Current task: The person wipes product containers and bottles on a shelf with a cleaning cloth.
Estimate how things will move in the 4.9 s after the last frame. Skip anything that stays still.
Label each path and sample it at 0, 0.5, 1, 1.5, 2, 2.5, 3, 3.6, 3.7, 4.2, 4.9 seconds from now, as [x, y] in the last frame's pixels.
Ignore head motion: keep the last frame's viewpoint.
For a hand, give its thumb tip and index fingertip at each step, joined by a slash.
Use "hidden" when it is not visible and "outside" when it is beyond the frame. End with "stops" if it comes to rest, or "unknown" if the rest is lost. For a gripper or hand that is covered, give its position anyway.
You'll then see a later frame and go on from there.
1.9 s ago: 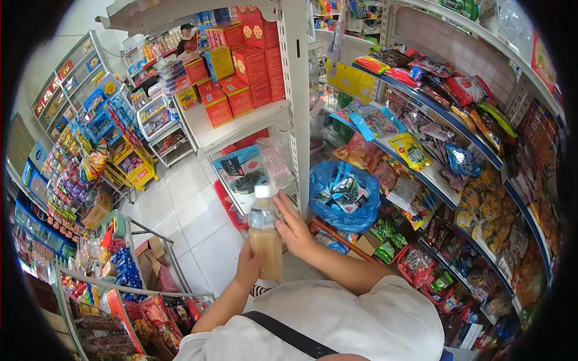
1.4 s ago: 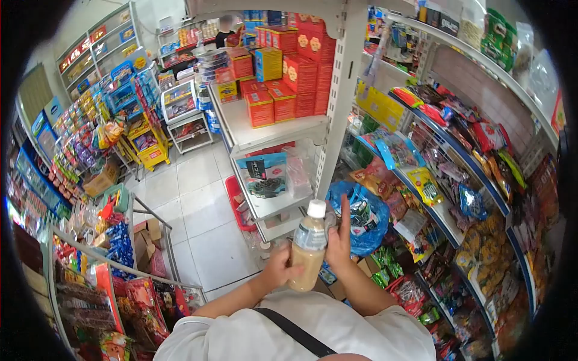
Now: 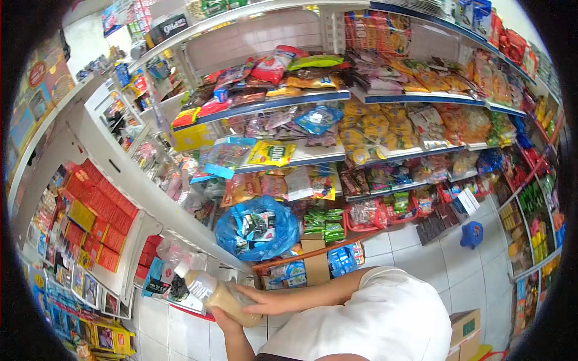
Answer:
beige drink bottle with white cap: [217, 294] [248, 283] [242, 292] [210, 338] outside outside outside hidden hidden hidden hidden
gray cleaning cloth: [240, 294] [239, 267] [230, 309] [223, 346] outside outside outside hidden hidden hidden hidden
left hand: [209, 308]/[213, 286] [239, 289]/[249, 276] [250, 305]/[229, 286] [227, 343]/[197, 339] outside outside outside unknown
right hand: [243, 308]/[229, 285] [243, 280]/[231, 260] [243, 263]/[235, 266] [222, 332]/[215, 334] outside outside outside unknown

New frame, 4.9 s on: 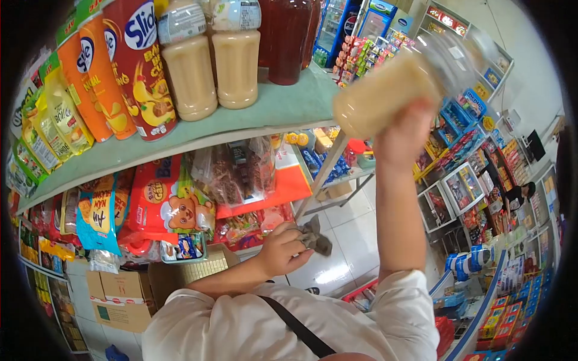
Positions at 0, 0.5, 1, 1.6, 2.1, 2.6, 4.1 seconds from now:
beige drink bottle with white cap: [406, 83] [291, 44] [288, 50] stops
gray cleaning cloth: [313, 238] [293, 241] [285, 237] [287, 234] [330, 251] [364, 262] [358, 267]
amber bottle with black cap: [286, 40] [286, 40] [286, 40] [352, 49] [335, 244] [326, 242] [330, 242]
left hand: [311, 251]/[300, 251] [291, 252]/[283, 253] [282, 246]/[274, 247] [285, 252]/[281, 246] [331, 280]/[345, 234] [335, 271]/[342, 243] [345, 264]/[356, 244]
right hand: [419, 98]/[410, 74] [277, 48]/[309, 30] outside [384, 26]/[401, 14] [373, 235]/[394, 206] outside/[480, 358] [352, 272]/[359, 258]

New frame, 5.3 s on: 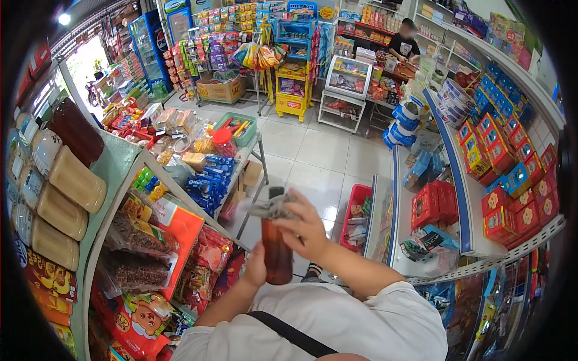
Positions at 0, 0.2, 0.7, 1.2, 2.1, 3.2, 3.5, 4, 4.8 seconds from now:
gray cleaning cloth: [272, 207] [257, 253] [262, 250] [270, 243] [282, 244] [259, 245] [254, 245] [227, 253] [181, 293]
amber bottle with black cap: [277, 242] [247, 219] [235, 219] [235, 217] [251, 234] [286, 260] [278, 256] [248, 243] [95, 119]
left hand: [255, 241]/[279, 237] [230, 232]/[262, 226] [226, 235]/[260, 215] [226, 235]/[251, 203] [239, 261]/[258, 218] [275, 257]/[279, 235] [258, 238]/[262, 239] [228, 265]/[225, 233] [185, 301]/[176, 289]
right hand: [283, 234]/[274, 224] [274, 267]/[265, 263] [274, 264]/[262, 262] [276, 266]/[264, 256] [273, 272]/[271, 229] [270, 283]/[277, 235] [264, 270]/[277, 236] [241, 269]/[242, 221] [78, 93]/[93, 61]

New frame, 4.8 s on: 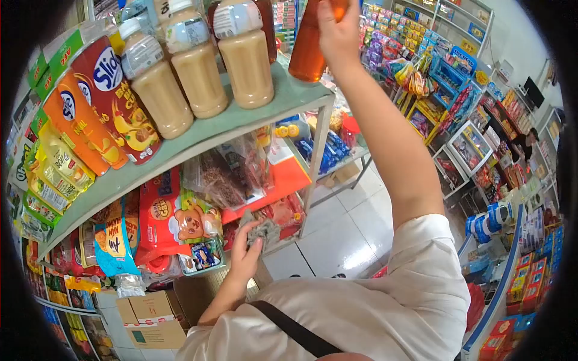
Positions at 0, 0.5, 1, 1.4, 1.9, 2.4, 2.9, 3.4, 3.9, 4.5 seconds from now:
gray cleaning cloth: [260, 230] [248, 234] [251, 233] [255, 238] [284, 233] [328, 237] [367, 238] [390, 212] [402, 209] [384, 265]
amber bottle with black cap: [315, 36] [266, 38] stops
amber bottle with white and blue cap: hidden hidden hidden hidden [376, 49] [349, 230] [344, 222] [356, 231] [365, 236] [375, 248]
left hand: [260, 240]/[258, 224] [247, 239]/[244, 227] [254, 237]/[252, 225] [253, 242]/[251, 230] [280, 239]/[282, 222] [343, 260]/[344, 233] [344, 247]/[347, 227] [348, 240]/[355, 236] [355, 242]/[361, 239] [362, 262]/[373, 247]
right hand: [321, 2]/outside [254, 15]/outside outside [259, 11]/[263, 2] [401, 42]/[398, 35] [359, 223]/[361, 203] [365, 239]/[364, 234] [378, 228]/[388, 209] [392, 227]/[401, 207] [381, 266]/[383, 247]

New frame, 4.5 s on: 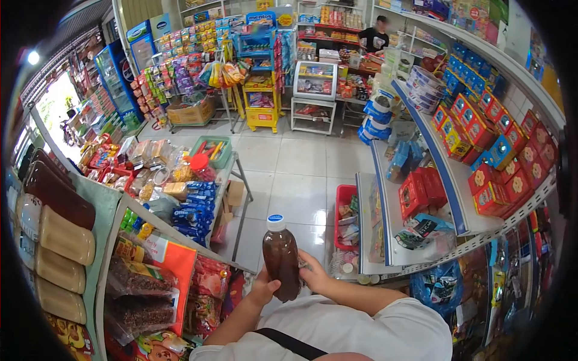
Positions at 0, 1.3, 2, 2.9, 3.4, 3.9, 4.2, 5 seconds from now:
gray cleaning cloth: [302, 264] [476, 297] [473, 356] hidden hidden hidden hidden hidden
amber bottle with white and blue cap: [281, 259] [457, 301] [468, 344] hidden hidden hidden hidden hidden
left hand: [279, 282]/[281, 256] [452, 318]/[453, 296] [465, 345]/[467, 340] unknown
right hand: [298, 269]/[288, 250] [474, 299]/[484, 283] [473, 353]/[476, 355] unknown

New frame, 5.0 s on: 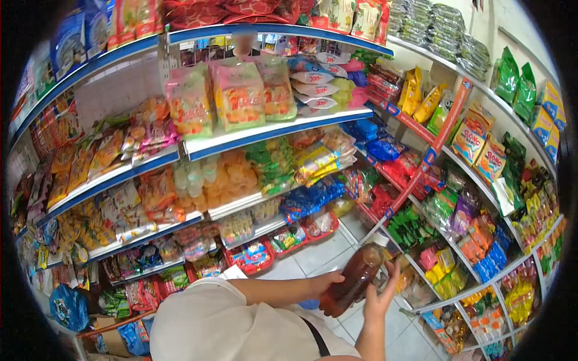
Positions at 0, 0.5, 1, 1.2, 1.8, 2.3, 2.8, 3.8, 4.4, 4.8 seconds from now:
gray cleaning cloth: [387, 269] [331, 213] [327, 170] [340, 171] hidden hidden outside hidden hidden hidden
amber bottle with white and blue cap: [354, 277] [350, 221] [339, 195] [349, 184] [329, 237] outside hidden hidden hidden hidden
left hand: [343, 279]/[366, 279] [342, 240]/[336, 212] [349, 184]/[335, 174] [361, 182]/[352, 178] [347, 251]/[309, 242] outside unknown
right hand: [371, 284]/[397, 262] [355, 221]/[368, 203] [340, 204]/[333, 182] [354, 188]/[338, 171] [356, 232]/[310, 216] outside outside unknown

